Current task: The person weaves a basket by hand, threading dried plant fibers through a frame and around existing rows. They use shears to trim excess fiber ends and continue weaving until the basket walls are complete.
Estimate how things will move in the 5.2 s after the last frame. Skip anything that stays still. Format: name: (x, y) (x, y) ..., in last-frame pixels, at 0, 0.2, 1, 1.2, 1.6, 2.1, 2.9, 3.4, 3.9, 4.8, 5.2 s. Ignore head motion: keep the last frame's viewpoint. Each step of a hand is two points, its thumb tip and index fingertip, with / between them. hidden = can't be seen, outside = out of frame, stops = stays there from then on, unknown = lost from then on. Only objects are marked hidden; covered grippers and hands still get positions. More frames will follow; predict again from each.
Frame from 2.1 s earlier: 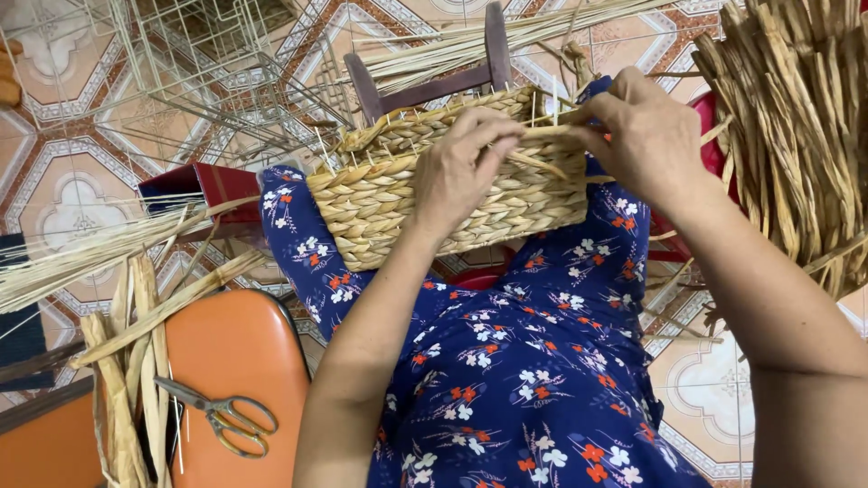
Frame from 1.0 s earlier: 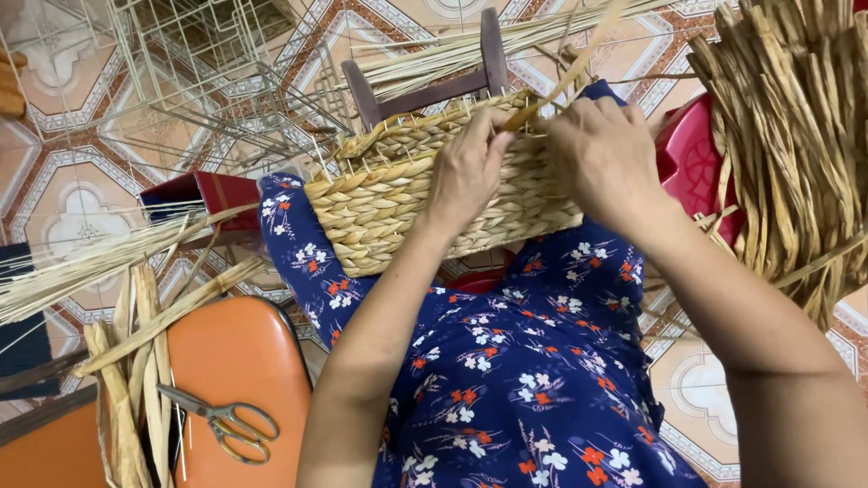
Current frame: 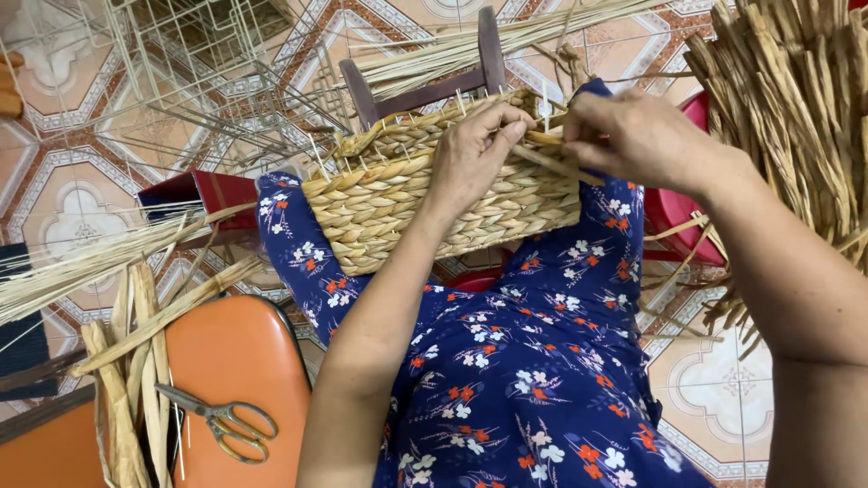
long pale dried fiber strand: hidden hidden hidden hidden hidden hidden hidden hidden (724, 128) (826, 93) (642, 207)
tan dried fiber strand: (556, 163) (562, 160) (554, 107) (538, 95) (574, 165) (577, 214) stops
left hand: (522, 127)/(527, 132) (517, 122)/(521, 123) (532, 129)/(524, 127) (525, 122)/(522, 117) (532, 131)/(534, 125) (525, 123)/(521, 85) (367, 225)/(370, 215) (371, 228)/(374, 218) (380, 224)/(379, 210) (437, 226)/(438, 205) (500, 212)/(503, 195)
right hand: (575, 149)/(581, 136) (604, 141)/(607, 140) (571, 110)/(561, 83) (554, 116)/(555, 107) (570, 127)/(583, 107) (569, 127)/(576, 130) (745, 149)/(759, 144) (730, 145)/(742, 142) (734, 136)/(737, 126) (810, 91)/(796, 91) (604, 221)/(600, 180)

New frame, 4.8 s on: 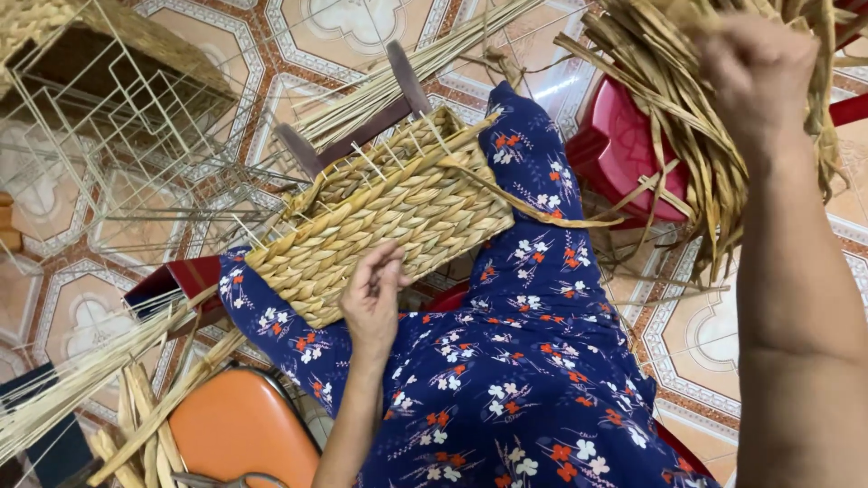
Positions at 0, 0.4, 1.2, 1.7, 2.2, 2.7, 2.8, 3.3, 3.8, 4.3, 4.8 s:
long pale dried fiber strand: (726, 30) (574, 196) (587, 130) (577, 141) (570, 146) (578, 148) (573, 147) (534, 166) (535, 170) (537, 177) (531, 171)
tan dried fiber strand: (529, 211) (529, 211) (529, 211) (529, 211) (479, 199) (523, 91) (522, 93) (512, 144) (509, 127) (488, 121) (477, 138)
left hand: (393, 263)/(388, 242) (443, 236)/(442, 218) (450, 171)/(443, 162) (445, 185)/(439, 182) (441, 157)/(431, 154) (471, 166)/(462, 154) (469, 167)/(460, 156) (458, 178)/(456, 162) (458, 177)/(458, 161) (460, 172)/(459, 161) (462, 171)/(459, 160)
right hand: (709, 32)/(695, 36) (537, 221)/(521, 182) (477, 141)/(477, 129) (452, 163)/(457, 151) (483, 214)/(486, 199) (571, 65)/(565, 46) (561, 60)/(553, 45) (495, 133)/(482, 131) (478, 146)/(469, 133) (480, 137)/(475, 133) (486, 130)/(491, 127)

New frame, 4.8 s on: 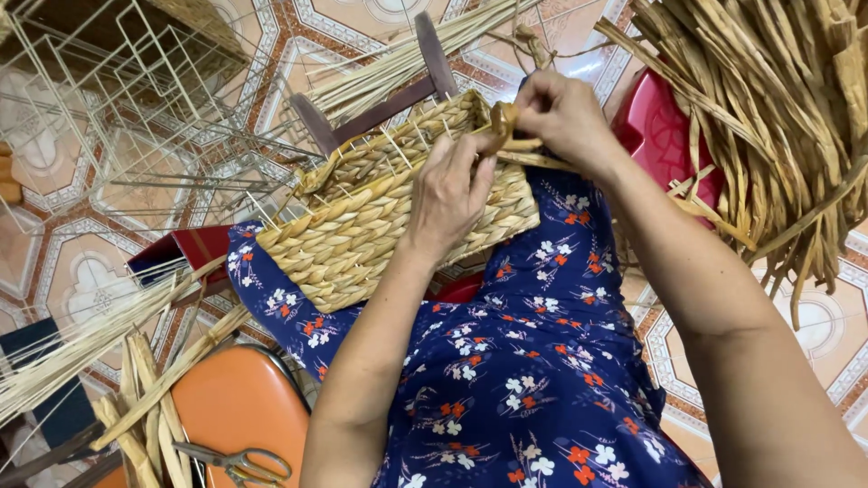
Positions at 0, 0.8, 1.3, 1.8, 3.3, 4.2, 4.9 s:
woven fiber basket: (399, 203) (399, 204) (399, 201) (397, 213) (372, 278) (376, 273) (380, 270)
long pale dried fiber strand: (563, 164) (605, 168) (657, 111) hidden (467, 310) (397, 251) (371, 274)
tan dried fiber strand: (505, 125) (584, 79) (548, 84) hidden (361, 324) (383, 362) (374, 344)
left hand: (492, 158)/(490, 146) (485, 136)/(474, 91) (487, 135)/(493, 124) (502, 114)/(485, 120) (323, 306)/(307, 302) (328, 281)/(313, 284) (321, 284)/(312, 281)
right hand: (515, 117)/(521, 114) (665, 54)/(671, 49) (526, 135)/(523, 116) (510, 109)/(508, 89) (470, 251)/(451, 244) (362, 354)/(323, 312) (400, 260)/(412, 243)

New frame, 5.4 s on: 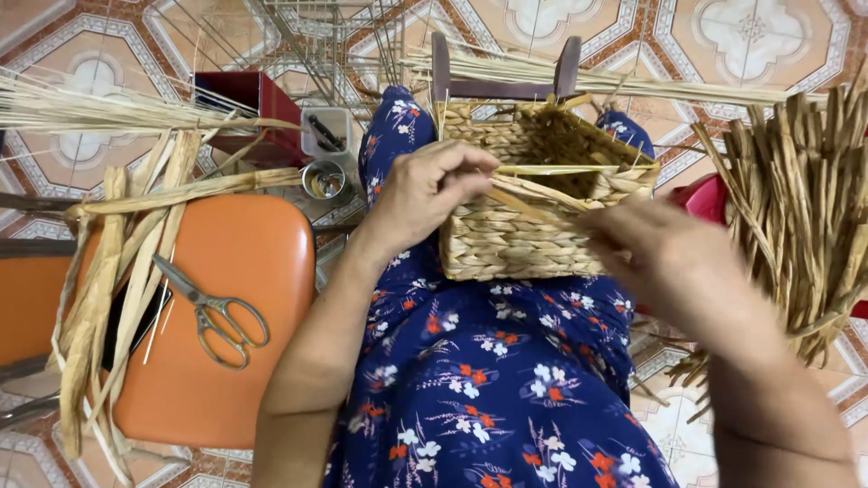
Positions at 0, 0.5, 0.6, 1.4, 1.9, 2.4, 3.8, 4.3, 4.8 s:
long pale dried fiber strand: (563, 199) (580, 219) (573, 216) (514, 193) (584, 210) (591, 219) (572, 207) (593, 212) (593, 212)
tan dried fiber strand: (536, 213) (553, 195) (540, 195) (511, 212) (552, 196) (525, 159) (552, 176) (594, 170) (572, 166)
left hand: (488, 176)/(491, 160) (491, 204)/(494, 190) (491, 209)/(492, 195) (485, 207)/(490, 194) (491, 210)/(503, 191) (492, 214)/(488, 204) (518, 175)/(513, 168) (514, 176)/(500, 172) (512, 179)/(499, 169)
right hand: (584, 241)/(585, 224) (566, 175)/(562, 160) (545, 180)/(541, 166) (515, 181)/(510, 166) (517, 165)/(496, 163) (526, 125)/(523, 128) (582, 184)/(586, 178) (599, 177)/(577, 166) (601, 169)/(594, 164)

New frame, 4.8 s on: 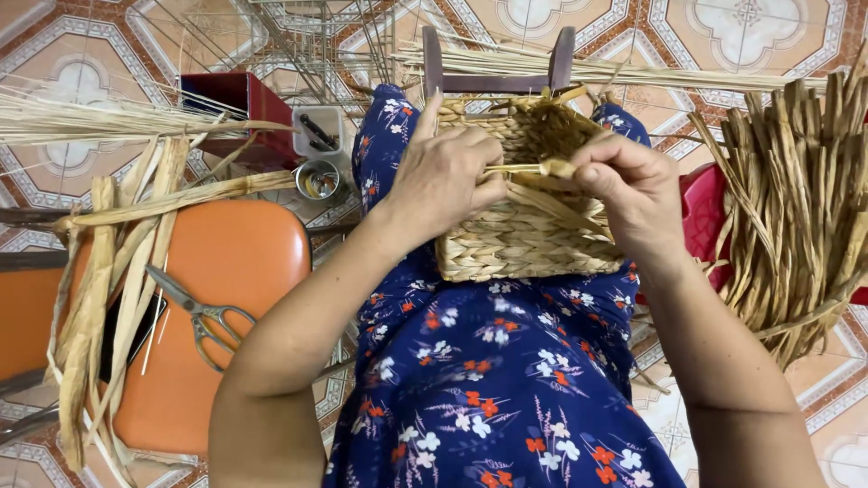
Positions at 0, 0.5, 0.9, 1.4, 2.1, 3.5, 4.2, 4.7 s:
long pale dried fiber strand: (570, 214) (513, 208) (506, 200) (508, 200) hidden (577, 234) (531, 187) (496, 176)
tan dried fiber strand: (556, 168) (514, 189) (514, 186) hidden hidden (458, 150) hidden hidden
left hand: (498, 183)/(485, 173) (483, 195)/(477, 180) (483, 188)/(490, 170) (484, 183)/(483, 180) (480, 171)/(497, 175) (448, 131)/(443, 133) (470, 179)/(506, 117) (512, 208)/(507, 155)
right hand: (584, 170)/(577, 166) (532, 204)/(550, 202) (523, 211)/(535, 205) (533, 207)/(535, 205) (519, 206)/(525, 195) (527, 182)/(520, 182) (531, 207)/(516, 165) (517, 181)/(513, 157)

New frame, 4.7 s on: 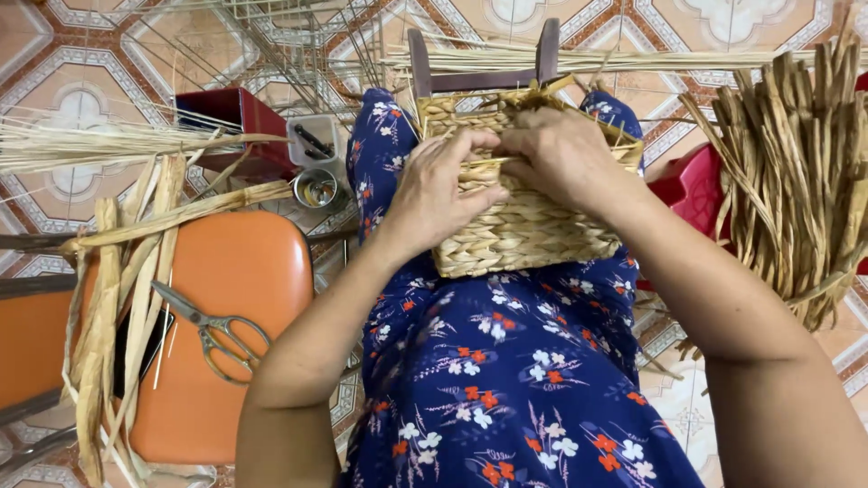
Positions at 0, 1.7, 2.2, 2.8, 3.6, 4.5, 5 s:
long pale dried fiber strand: (488, 169) hidden (497, 123) (517, 119) (488, 161) (475, 167) (440, 215)
left hand: (504, 199)/(495, 147) (471, 202)/(466, 170) (465, 200)/(472, 166) (470, 210)/(475, 182) (473, 207)/(481, 179) (478, 180)/(466, 178) (411, 234)/(404, 240)

